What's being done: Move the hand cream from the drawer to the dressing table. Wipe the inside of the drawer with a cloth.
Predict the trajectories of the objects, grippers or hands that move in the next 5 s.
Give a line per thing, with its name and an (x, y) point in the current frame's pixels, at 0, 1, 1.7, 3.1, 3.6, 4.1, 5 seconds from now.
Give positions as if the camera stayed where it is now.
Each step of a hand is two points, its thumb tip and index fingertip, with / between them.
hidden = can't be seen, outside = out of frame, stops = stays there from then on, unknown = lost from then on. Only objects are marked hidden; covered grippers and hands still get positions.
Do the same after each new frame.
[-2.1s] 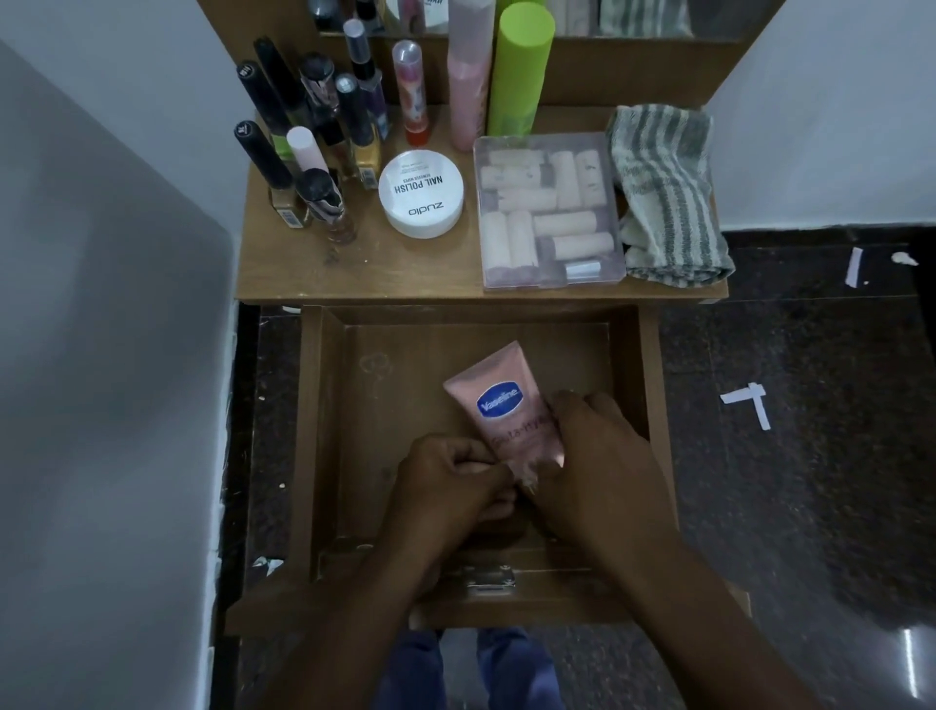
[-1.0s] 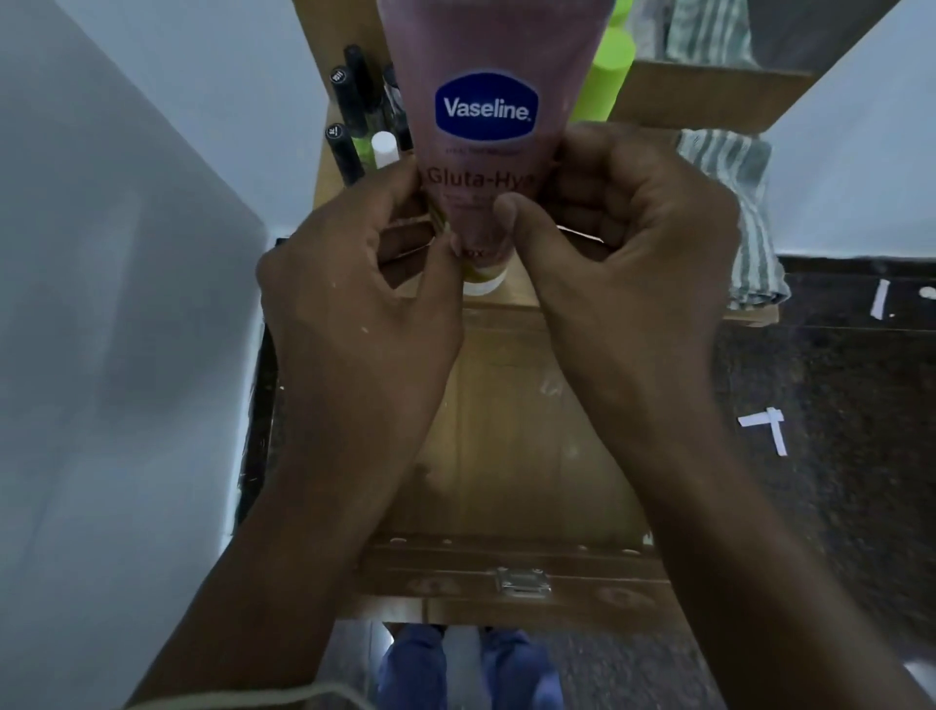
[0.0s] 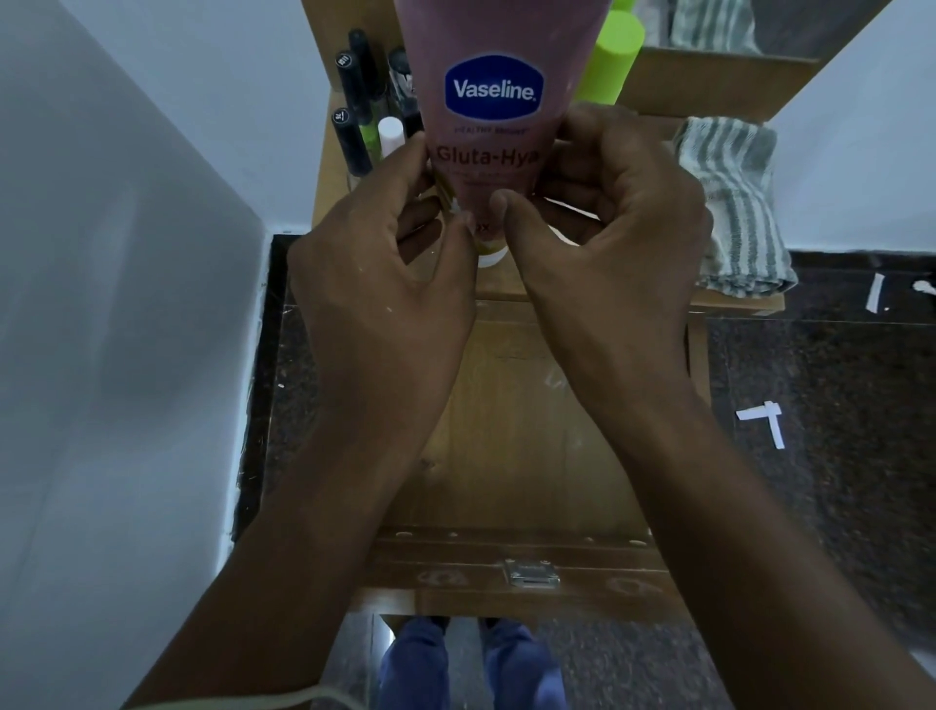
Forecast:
pink Vaseline tube: (491, 132) (471, 257) stops
striped cloth: (736, 205) (725, 172) (770, 244) (578, 434) (418, 404) (466, 355) (568, 326)
left hand: (472, 186)/(433, 123) (568, 422)/(575, 365) (553, 479)/(549, 385) (499, 477)/(465, 368) (401, 422)/(361, 351) (367, 419)/(358, 346) (354, 420)/(355, 348)
right hand: (510, 189)/(545, 126) (700, 232)/(721, 185) (793, 317)/(791, 261) (589, 439)/(585, 424) (460, 432)/(432, 414) (465, 352)/(484, 341) (580, 323)/(623, 321)

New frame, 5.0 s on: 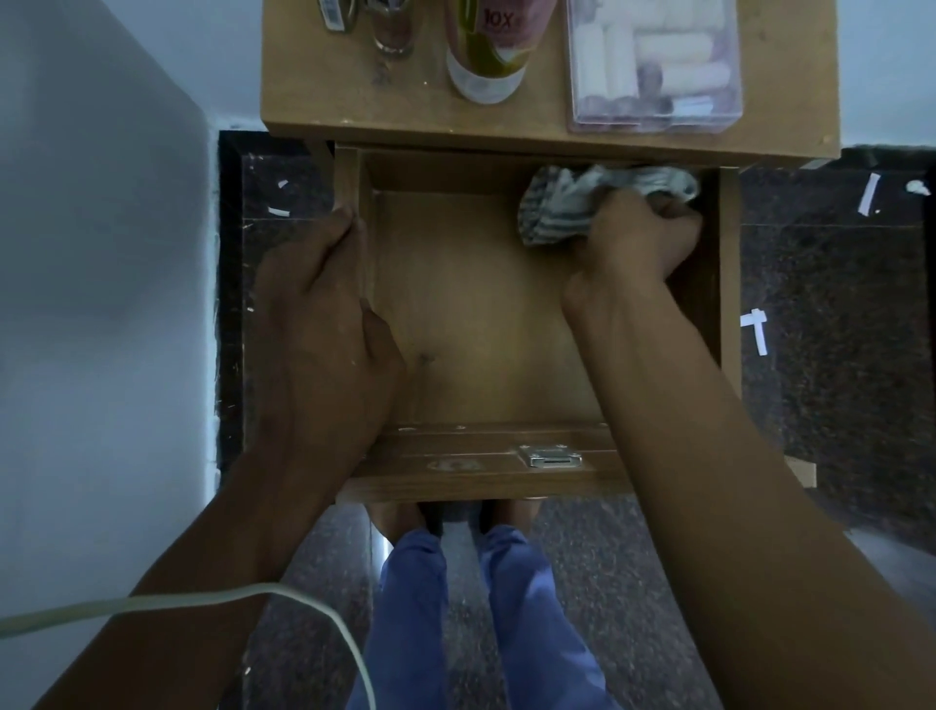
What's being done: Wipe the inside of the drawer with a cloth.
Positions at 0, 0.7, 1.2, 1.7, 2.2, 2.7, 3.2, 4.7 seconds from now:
striped cloth: (585, 201) (397, 305) (396, 338) (575, 261) (407, 275) (466, 391) (482, 412) (663, 444)
left hand: (344, 310)/(338, 225) (343, 308)/(342, 228) (340, 302)/(340, 230) (347, 316)/(343, 233) (347, 308)/(347, 238) (346, 307)/(346, 236) (357, 313)/(349, 232) (544, 391)/(515, 336)
right hand: (601, 194)/(652, 187) (406, 308)/(388, 265) (408, 350)/(390, 323) (604, 290)/(603, 235) (440, 306)/(420, 273) (473, 393)/(463, 364) (500, 403)/(452, 407) (682, 438)/(630, 449)

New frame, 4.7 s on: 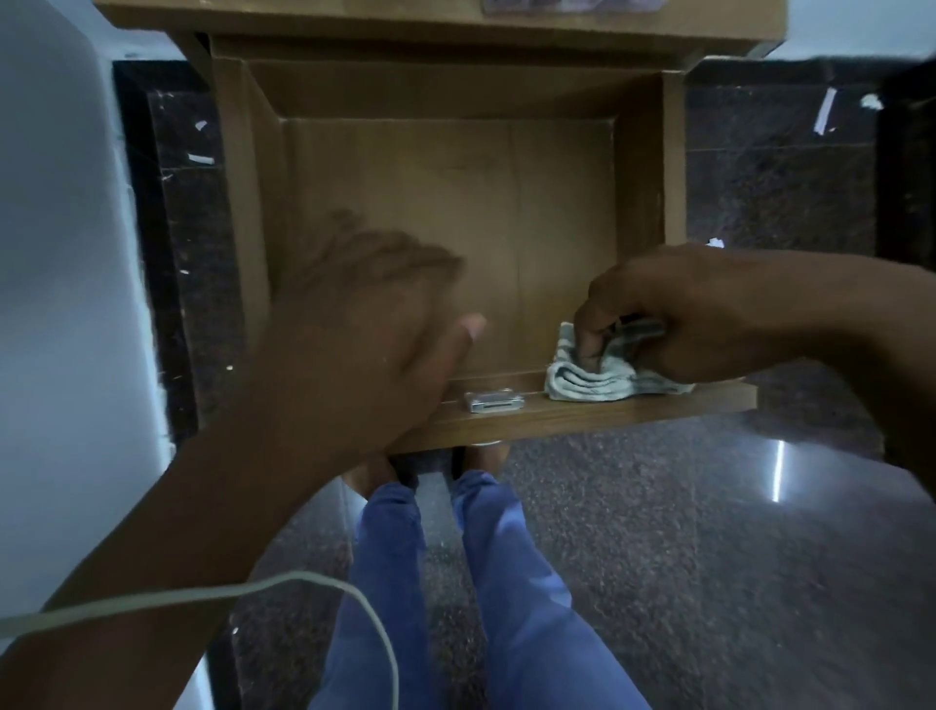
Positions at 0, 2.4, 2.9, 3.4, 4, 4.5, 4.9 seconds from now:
striped cloth: (607, 369) (693, 223) (508, 184) (389, 303) (348, 209) (558, 193) outside
left hand: (478, 321)/(449, 267) (615, 440)/(529, 400) (483, 324)/(433, 277) (436, 357)/(394, 406) (436, 361)/(420, 389) (507, 311)/(487, 335) (582, 248)/(579, 215)
right hand: (626, 361)/(573, 376) (610, 340)/(603, 329) (534, 236)/(524, 185) (418, 308)/(395, 289) (392, 226)/(359, 205) (580, 238)/(564, 214) outside

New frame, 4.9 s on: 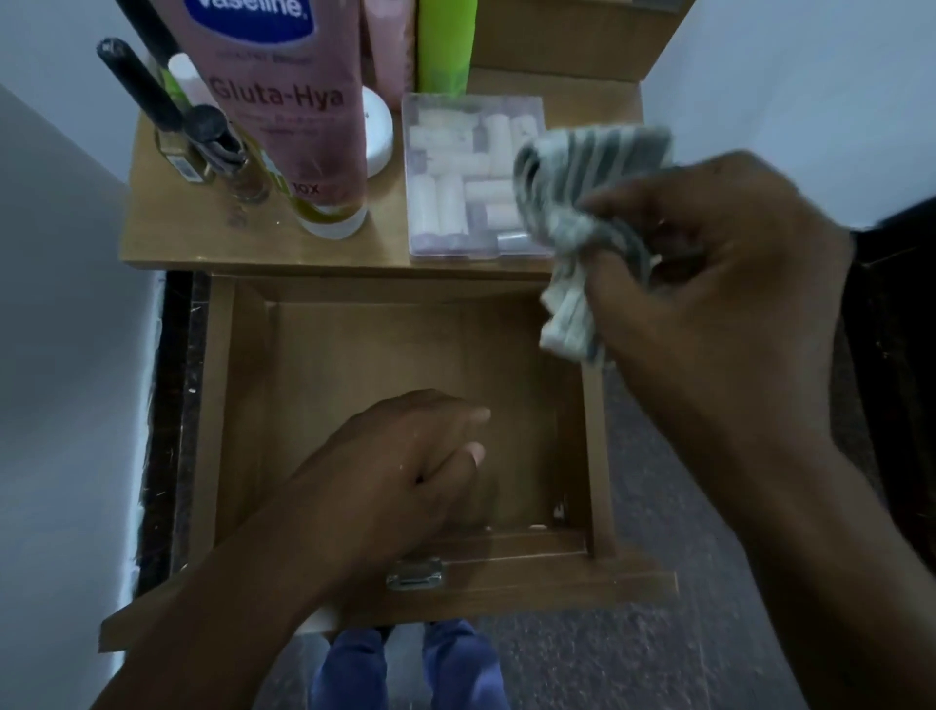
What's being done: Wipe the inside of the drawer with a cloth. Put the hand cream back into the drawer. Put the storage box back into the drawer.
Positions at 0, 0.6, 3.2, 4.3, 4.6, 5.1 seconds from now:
pink Vaseline tube: (290, 102) (290, 102) (506, 397) (513, 423) stops
striped cloth: (582, 220) (594, 130) (556, 124) stops
left hand: (483, 442)/(497, 401) (576, 328)/(571, 217) (467, 403)/(462, 360) (469, 360)/(479, 367) (407, 218)/(395, 181) (422, 184)/(410, 152)
right hand: (601, 235)/(587, 198) (592, 139)/(607, 99) (517, 418)/(521, 362) (516, 356)/(514, 348) (523, 210)/(524, 154) (531, 184)/(535, 154)

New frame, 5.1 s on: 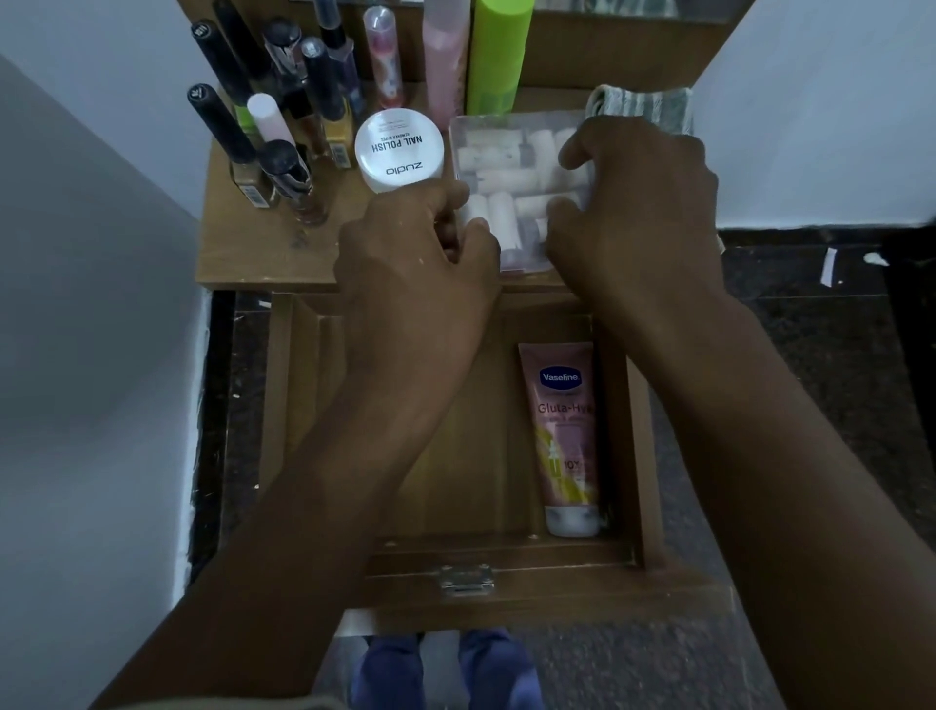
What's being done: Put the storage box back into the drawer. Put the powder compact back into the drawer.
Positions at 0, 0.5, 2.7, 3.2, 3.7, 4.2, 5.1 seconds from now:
clear plastic storage box: (521, 187) (520, 223) (385, 465) stops
round white jar: (399, 149) (399, 149) (399, 149) (395, 154) (405, 173) (442, 359) (474, 502)
left hand: (474, 207)/(460, 176) (456, 270)/(453, 207) (398, 339)/(413, 301) (384, 233)/(373, 157) (400, 248)/(384, 173) (386, 414)/(374, 333) (442, 276)/(452, 229)
right hand: (578, 202)/(582, 172) (559, 262)/(577, 203) (445, 290)/(440, 262) (383, 181)/(413, 146) (385, 199)/(428, 165) (470, 376)/(481, 320) (482, 480)/(459, 458)

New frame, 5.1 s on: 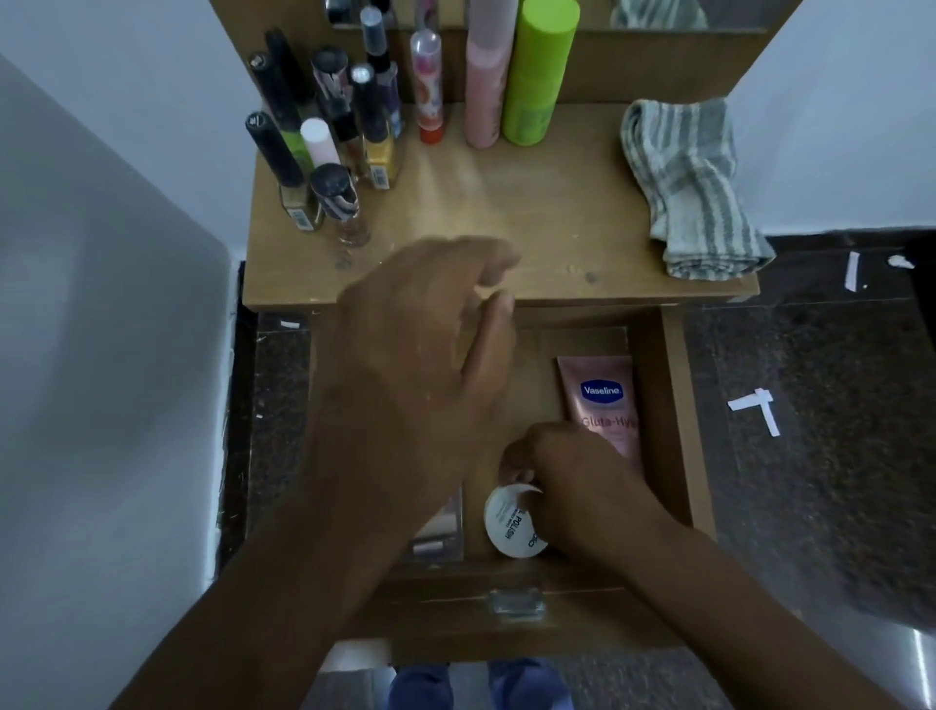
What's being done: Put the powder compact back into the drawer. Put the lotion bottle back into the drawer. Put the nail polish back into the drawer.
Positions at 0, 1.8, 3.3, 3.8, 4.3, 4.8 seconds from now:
tall pink bottle: (487, 70) (530, 417) (531, 459) (531, 459) (531, 459) hidden
lime green bottle: (538, 70) (588, 423) (550, 478) stops
gold nail polish with tall black cap: (285, 173) (285, 173) (285, 173) (273, 140) (278, 231) (346, 374)
clear nail polish with wide dark cap: (339, 203) (339, 203) (339, 203) (334, 191) (356, 253) (404, 371)
left hand: (497, 290)/(505, 244) (539, 432)/(526, 376) (306, 228)/(299, 201) (271, 128)/(265, 87) (257, 226)/(238, 182) (341, 380)/(340, 339)
right hand: (524, 497)/(499, 475) (578, 439)/(575, 374) (425, 236)/(439, 187) (316, 189)/(338, 159) (339, 250)/(348, 216) (399, 386)/(385, 367)

